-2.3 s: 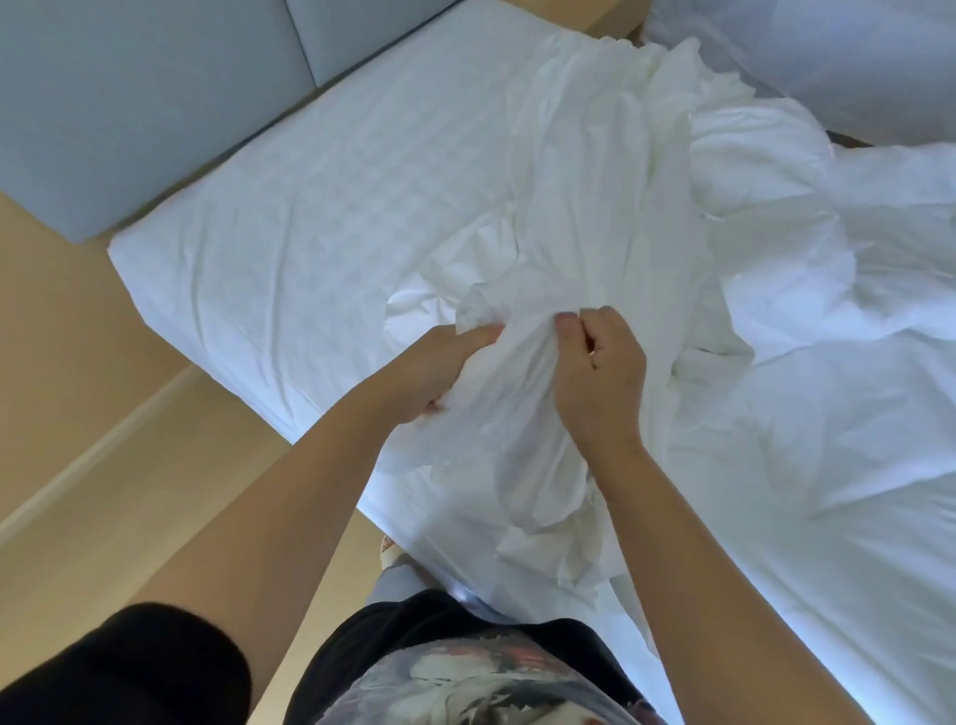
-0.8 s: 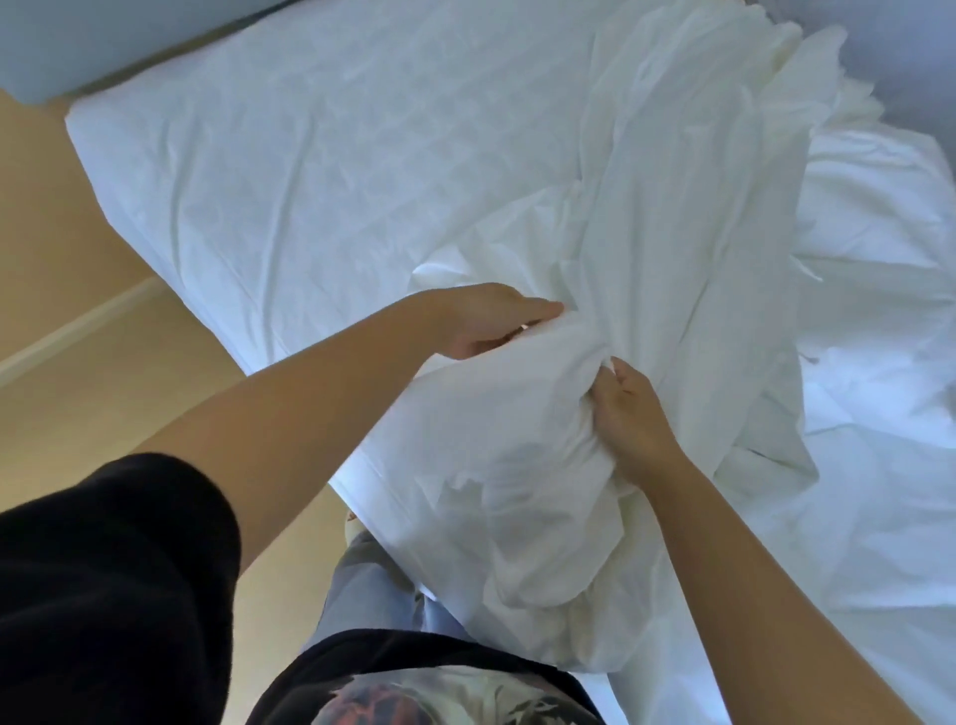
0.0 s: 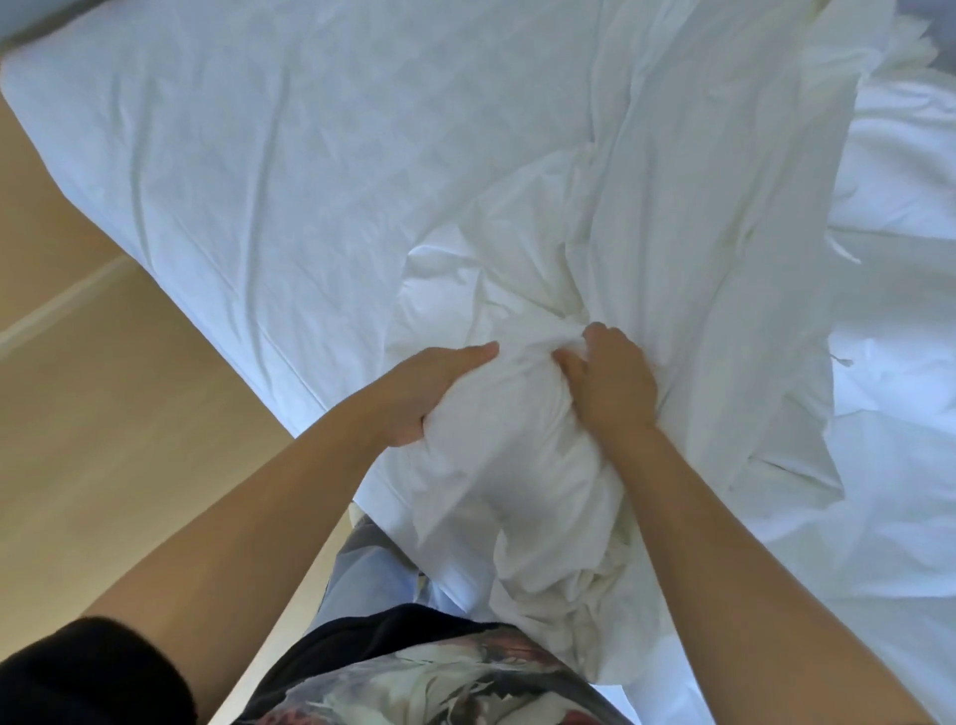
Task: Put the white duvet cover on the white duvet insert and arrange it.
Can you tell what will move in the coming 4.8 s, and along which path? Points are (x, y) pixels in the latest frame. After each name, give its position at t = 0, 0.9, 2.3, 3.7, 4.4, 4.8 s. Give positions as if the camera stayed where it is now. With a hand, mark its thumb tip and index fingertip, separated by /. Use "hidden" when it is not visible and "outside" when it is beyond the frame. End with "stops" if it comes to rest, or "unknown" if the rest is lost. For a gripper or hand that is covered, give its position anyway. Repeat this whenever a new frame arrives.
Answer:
white duvet cover: (627, 299) (609, 321) (755, 374) (898, 386) (750, 370) (788, 375)
left hand: (503, 347)/(508, 369) (491, 322)/(467, 346) (614, 458)/(608, 467) (794, 447)/(780, 432) (606, 385)/(607, 386) (618, 425)/(595, 399)
right hand: (561, 351)/(580, 351) (540, 363)/(542, 407) (724, 494)/(700, 467) (950, 540)/(888, 483) (785, 491)/(792, 505) (693, 464)/(744, 430)

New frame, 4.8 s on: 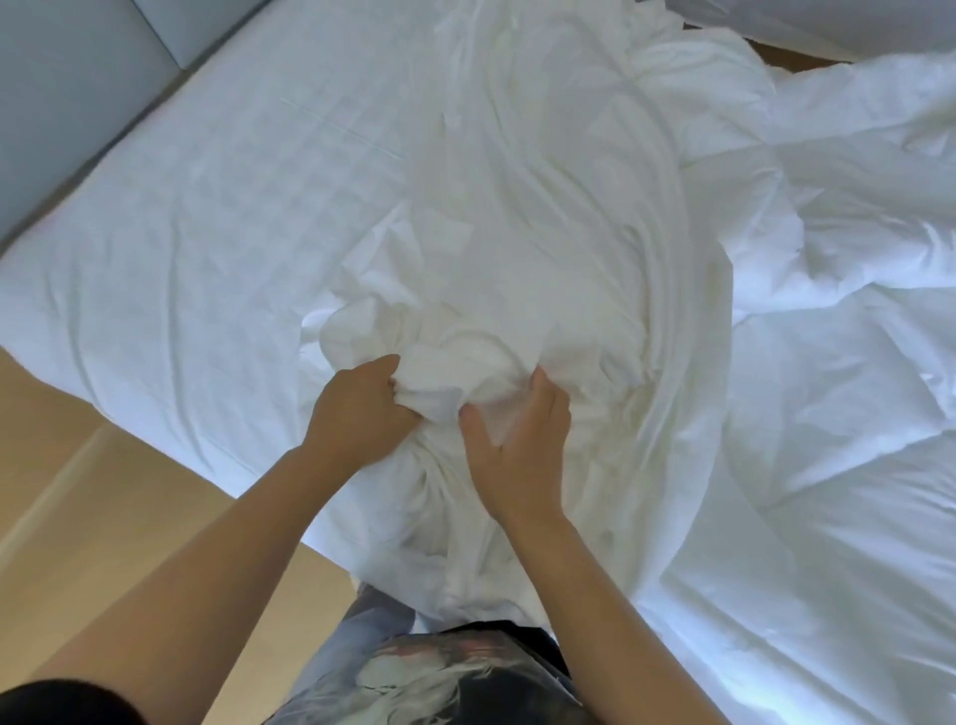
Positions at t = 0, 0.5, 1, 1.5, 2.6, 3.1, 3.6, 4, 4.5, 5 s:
white duvet cover: (545, 306) (425, 348) outside outside (114, 267) (76, 248) outside (63, 255) (124, 224) (265, 143)
left hand: (419, 394)/(403, 381) (269, 503)/(271, 497) outside outside outside outside outside outside (33, 207)/(40, 184) (321, 109)/(300, 51)
right hand: (461, 401)/(528, 363) (267, 519)/(290, 431) outside outside (11, 337)/(6, 303) (23, 253)/(67, 225) outside/(13, 246) outside (59, 225)/(72, 210) (342, 127)/(384, 121)

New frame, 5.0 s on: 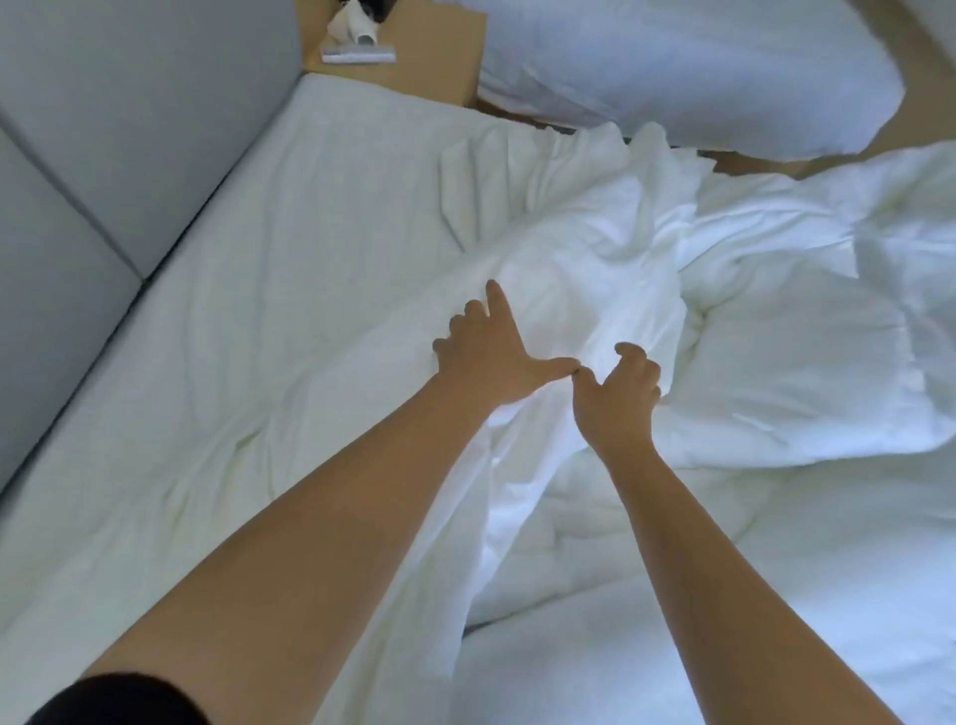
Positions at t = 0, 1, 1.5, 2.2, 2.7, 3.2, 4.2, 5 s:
white duvet cover: (448, 404) (589, 341) (589, 354) (593, 356) (627, 345) (628, 321) (648, 357) (634, 358)
left hand: (580, 361)/(487, 278) (663, 326)/(670, 340) (590, 247)/(560, 286) (626, 278)/(598, 323) (737, 258)/(698, 297) (805, 297)/(782, 317) (701, 274)/(629, 286) (669, 300)/(619, 307)
right hand: (579, 367)/(618, 345) (693, 259)/(645, 272) (652, 285)/(610, 293) (713, 295)/(667, 276) (706, 277)/(724, 264) (698, 291)/(710, 289) (737, 314)/(733, 292) (736, 308)/(734, 292)

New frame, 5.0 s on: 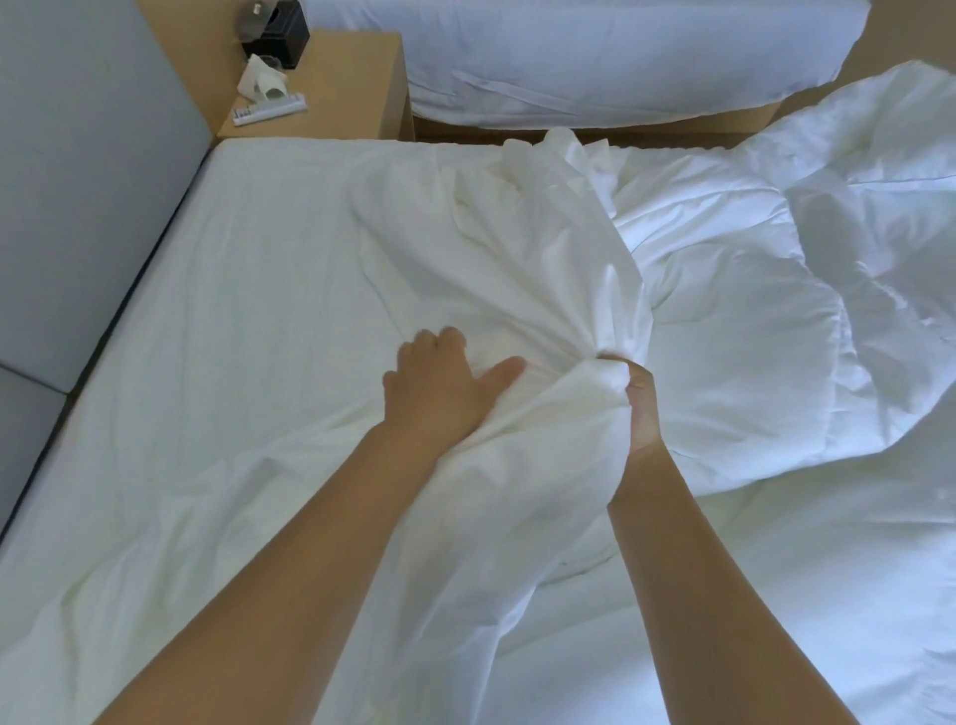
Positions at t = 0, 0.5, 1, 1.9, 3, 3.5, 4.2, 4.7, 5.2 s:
white duvet cover: (485, 433) (464, 421) (488, 456) (410, 442) (387, 538) (274, 580) (124, 623) (74, 474) (142, 527)
left hand: (520, 359)/(480, 369) (598, 355)/(578, 405) (536, 364)/(492, 346) (296, 363)/(316, 409) (371, 603)/(349, 509) (227, 509)/(238, 528) (6, 599)/outside outside (1, 598)/(44, 606)

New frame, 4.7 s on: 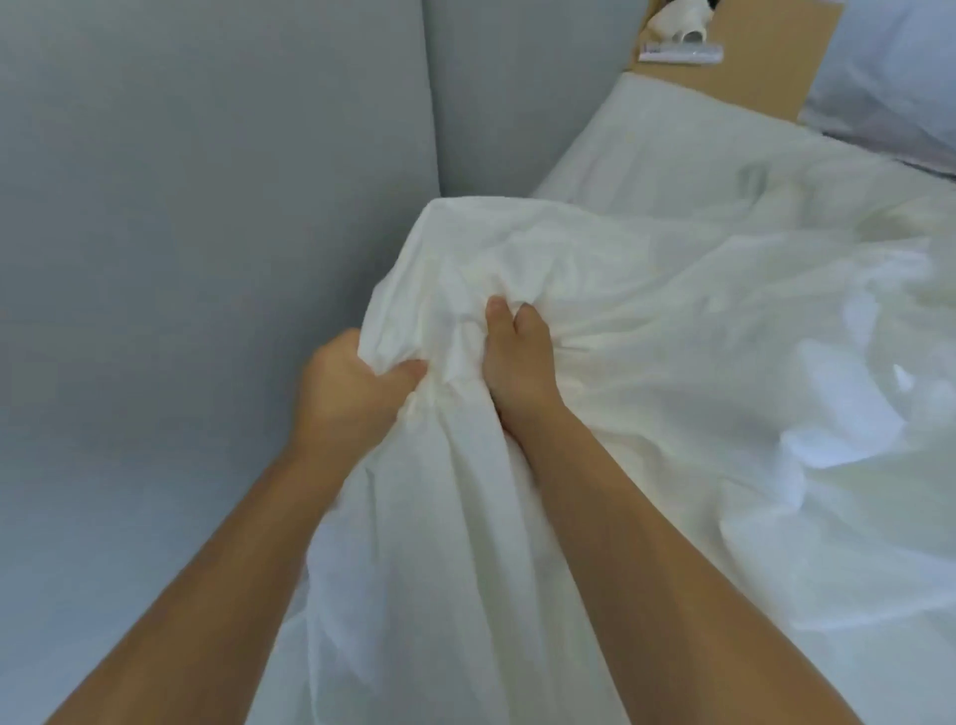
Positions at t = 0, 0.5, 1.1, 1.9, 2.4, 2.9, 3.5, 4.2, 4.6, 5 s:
white duvet cover: (583, 404) (523, 457) (532, 487) (504, 560) (523, 604) (497, 649) (544, 677) (470, 720) (543, 655) (556, 665)
left hand: (426, 356)/(399, 346) (399, 459)/(415, 481) (385, 438)/(394, 453) (338, 538)/(358, 516) (376, 676)/(356, 579) (339, 707)/(293, 694) (351, 639)/(383, 653) (205, 526)/(210, 510) (401, 689)/(410, 682) outside/(469, 679)
right hand: (495, 294)/(478, 315) (430, 448)/(467, 434) (594, 455)/(607, 475) (439, 582)/(514, 517) (652, 603)/(628, 615) (406, 592)/(436, 607) (546, 684)/outside (475, 516)/(488, 619) (515, 659)/outside (519, 627)/(513, 626)

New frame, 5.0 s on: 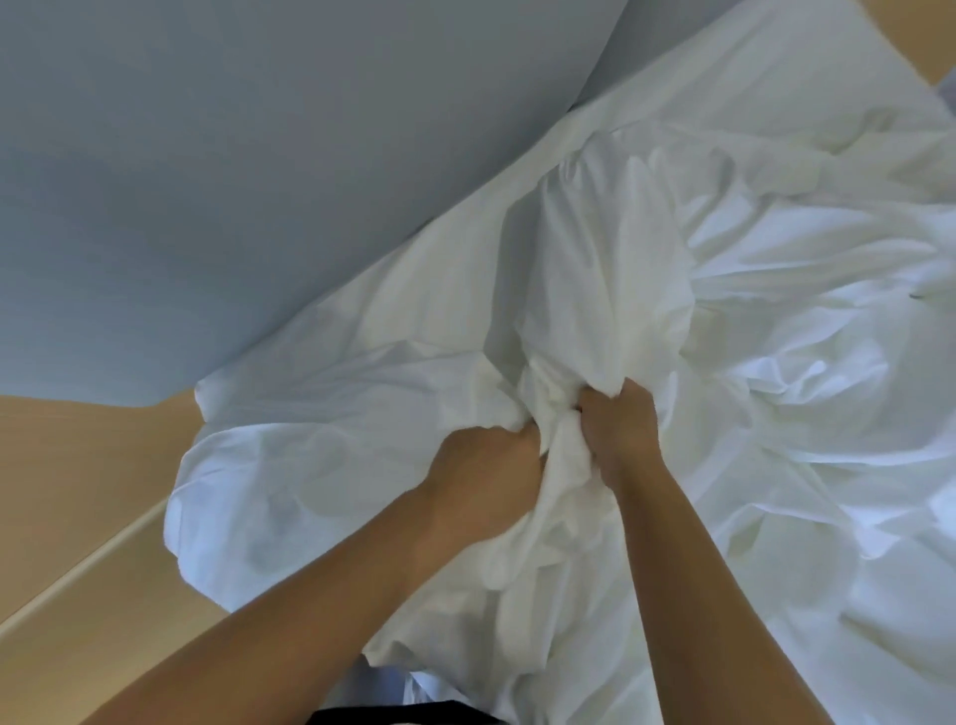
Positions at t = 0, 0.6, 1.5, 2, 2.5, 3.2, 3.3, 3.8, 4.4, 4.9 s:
white duvet cover: (620, 419) (643, 420) (648, 395) (669, 421) (667, 431) (674, 385) (684, 366) (774, 316) (829, 326) (915, 338)
left hand: (546, 438)/(543, 414) (599, 399)/(616, 417) (547, 366)/(501, 371) (524, 378)/(497, 367) (544, 358)/(530, 339) (560, 271)/(530, 315) (584, 216)/(550, 265) (715, 233)/(732, 233) (802, 182)/(788, 212) (930, 188)/(838, 180)
right hand: (588, 393)/(578, 394) (625, 368)/(614, 350) (638, 290)/(668, 324) (742, 405)/(744, 444) (558, 387)/(606, 361) (665, 385)/(666, 416) (651, 373)/(649, 397) (756, 170)/(802, 186) (934, 294)/(895, 294) outside

